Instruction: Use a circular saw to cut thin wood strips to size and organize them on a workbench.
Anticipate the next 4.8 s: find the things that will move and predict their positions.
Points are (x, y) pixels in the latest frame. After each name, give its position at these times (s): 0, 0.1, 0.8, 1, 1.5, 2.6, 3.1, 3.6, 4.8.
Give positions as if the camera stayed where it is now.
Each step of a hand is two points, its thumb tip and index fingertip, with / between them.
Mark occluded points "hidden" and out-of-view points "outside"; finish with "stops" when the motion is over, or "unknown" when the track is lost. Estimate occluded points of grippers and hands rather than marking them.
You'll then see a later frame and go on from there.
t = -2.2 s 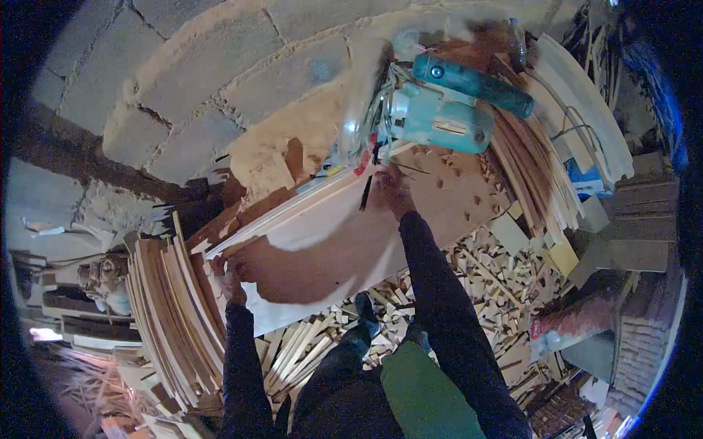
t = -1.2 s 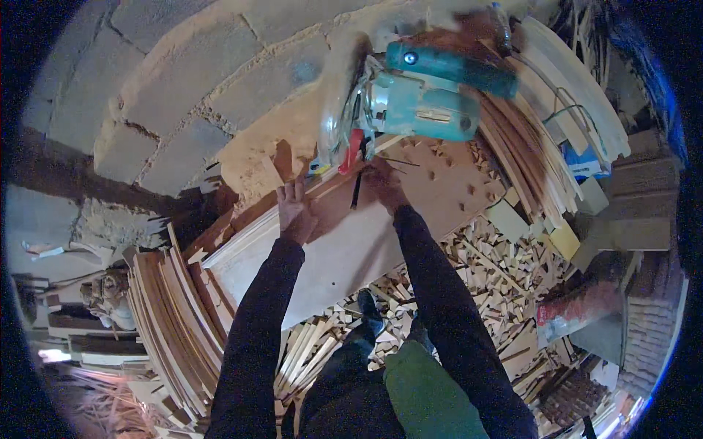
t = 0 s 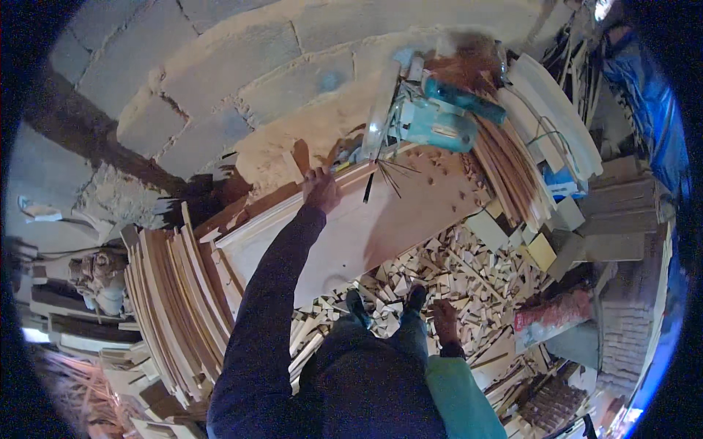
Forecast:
teal circular miter saw: (431, 119) (431, 119) (431, 119) (431, 119) (429, 116) (422, 146) (417, 142) (421, 125) (428, 116)
right hand: (434, 308)/(432, 306) (435, 304)/(433, 301) (473, 228)/(471, 221) (480, 189)/(477, 179) (435, 91)/(440, 68) (409, 178)/(435, 157) (416, 166)/(435, 140) (454, 121)/(431, 90) (456, 101)/(438, 79)

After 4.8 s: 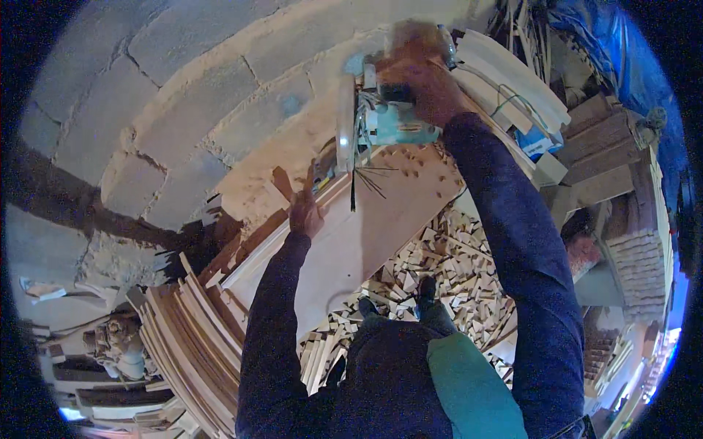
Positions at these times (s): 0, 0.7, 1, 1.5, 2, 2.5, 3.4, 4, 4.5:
pair of thin wood strips: (283, 233) (293, 230) (295, 226) (307, 224) (326, 259) (346, 265) (432, 254) (479, 171) (433, 128)
left hand: (322, 208)/(308, 188) (263, 287)/(250, 284) (250, 283)/(243, 276) (268, 275)/(259, 260) (284, 306)/(274, 291) (302, 328)/(296, 312) (403, 323)/(401, 316) (489, 250)/(481, 243) (424, 311)/(420, 306)
right hand: (413, 94)/(391, 78) (415, 90)/(396, 68) (404, 93)/(388, 79) (410, 97)/(387, 81) (410, 102)/(406, 88) (407, 101)/(397, 87) (498, 160)/(503, 152) (495, 203)/(485, 202) (464, 152)/(464, 140)

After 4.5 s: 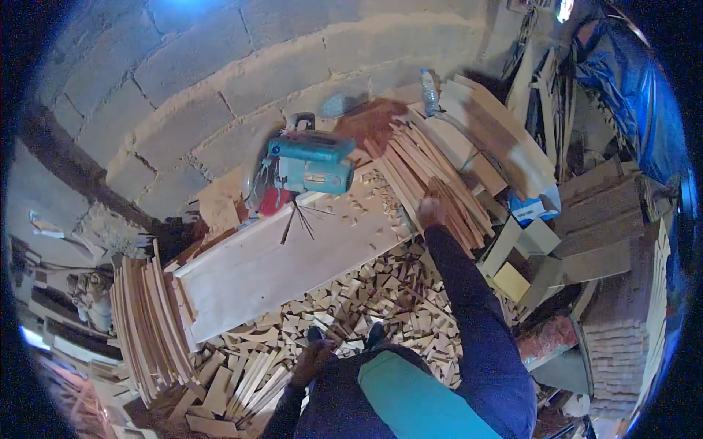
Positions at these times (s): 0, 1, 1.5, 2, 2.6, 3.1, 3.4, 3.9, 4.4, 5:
thin pale wood strip: hidden (162, 305) (162, 307) (159, 315) (166, 312) (214, 305) (222, 304) stops
thin pale wood strip: hidden hidden hidden (164, 313) (171, 311) (222, 302) (229, 301) (233, 302) (243, 298) (235, 298)
left hand: (329, 352)/(329, 346) (183, 334)/(176, 329) (184, 325)/(174, 320) (174, 325)/(162, 320) (172, 320)/(177, 320) (223, 312)/(229, 308) (236, 318)/(237, 311) (235, 321)/(240, 315) stops
right hand: (422, 207)/(427, 195) (436, 227)/(437, 213) (347, 327)/(340, 317) (330, 328)/(329, 323) (272, 331)/(275, 330) (246, 338)/(248, 340) (256, 337)/(257, 340) (254, 341)/(258, 343) (269, 331)/(265, 336) (255, 327)/(252, 329)

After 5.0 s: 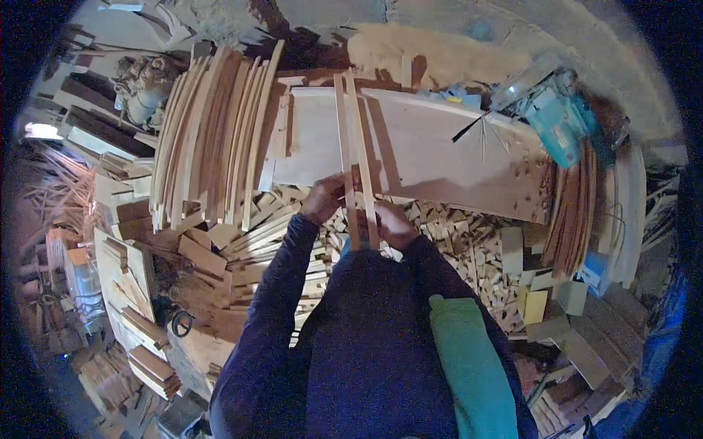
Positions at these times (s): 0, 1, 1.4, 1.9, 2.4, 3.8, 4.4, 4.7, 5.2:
thin pale wood strip: (346, 159) (304, 144) (356, 180) (399, 165) (399, 155) (332, 132) (357, 131) (390, 149) (400, 153)
thin pale wood strip: (364, 159) (374, 142) (391, 172) (439, 191) (441, 178) (420, 167) (410, 170) (405, 173) (402, 165)
left hand: (340, 178)/(354, 176) (307, 176)/(306, 173) (316, 186)/(320, 175) (368, 168)/(379, 150) (371, 153)/(378, 142) (329, 135)/(346, 122) (359, 143)/(371, 133) (387, 149)/(390, 151) (407, 156)/(414, 160)
right hand: (370, 205)/(359, 202) (403, 202)/(403, 192) (447, 214)/(445, 200) (482, 214)/(481, 204) (506, 212)/(505, 197) (497, 196)/(493, 186) (489, 206)/(485, 194) (477, 211)/(478, 196) (478, 199)/(479, 184)

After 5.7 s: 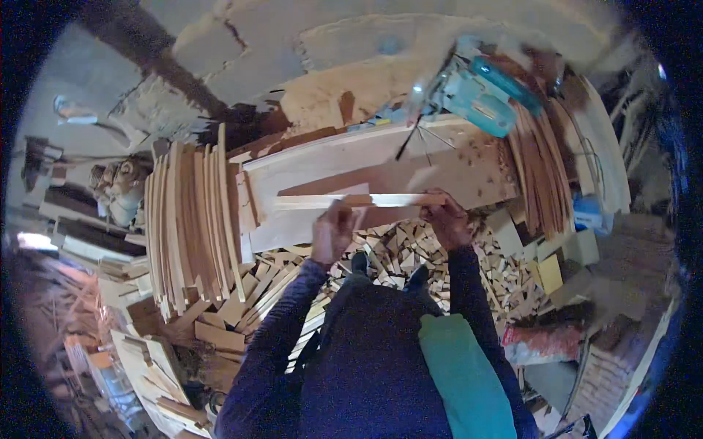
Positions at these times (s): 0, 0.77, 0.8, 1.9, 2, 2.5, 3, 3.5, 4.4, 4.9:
thin pale wood strip: (362, 199) (365, 190) (365, 190) (348, 146) (349, 146) (347, 145) (344, 144) (341, 144) (327, 148) (326, 151)
thin pale wood strip: (362, 204) (366, 195) (366, 195) (349, 151) (350, 150) (348, 150) (345, 148) (343, 148) (328, 153) (327, 156)
left hand: (357, 211)/(353, 203) (352, 202)/(353, 193) (353, 202)/(354, 194) (335, 162)/(339, 147) (335, 160)/(339, 146) (338, 156)/(342, 146) (340, 151)/(341, 143) (341, 151)/(341, 145) (366, 146)/(364, 121) (369, 145)/(365, 134)
right hand: (433, 205)/(431, 192) (437, 189)/(439, 177) (437, 188)/(440, 178) (408, 143)/(418, 139) (409, 140)/(418, 137) (412, 148)/(413, 144) (413, 138)/(408, 138) (407, 147)/(412, 134) (443, 209)/(448, 201) (524, 192)/(530, 182)

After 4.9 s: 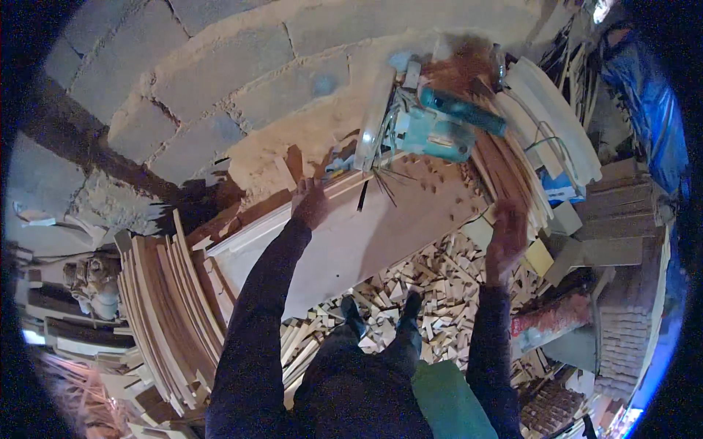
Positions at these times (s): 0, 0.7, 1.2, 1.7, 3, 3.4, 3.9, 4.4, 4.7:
teal circular miter saw: (428, 125) (426, 125) (425, 129) (417, 145) (425, 128) stops
thin pale wood strip: (286, 215) (288, 211) (287, 212) (282, 211) (283, 207) (284, 216) (294, 209) (306, 208) (323, 226)
thin pale wood strip: (288, 221) (289, 215) (289, 217) (283, 216) (284, 212) (287, 220) (297, 215) (310, 216) (327, 230)
left hand: (327, 198)/(320, 187) (327, 202)/(319, 188) (328, 201)/(319, 182) (329, 197)/(319, 179) (326, 197)/(321, 185) (288, 251)/(272, 234) (249, 255)/(233, 247) (272, 253)/(261, 236) (300, 272)/(288, 254)
right hand: (500, 214)/(503, 202) (428, 97)/(427, 85) (428, 106)/(429, 90) (411, 159)/(421, 128) (457, 125)/(436, 98) (448, 110)/(434, 84) (441, 111)/(433, 85) (455, 123)/(436, 101) (450, 121)/(436, 90)

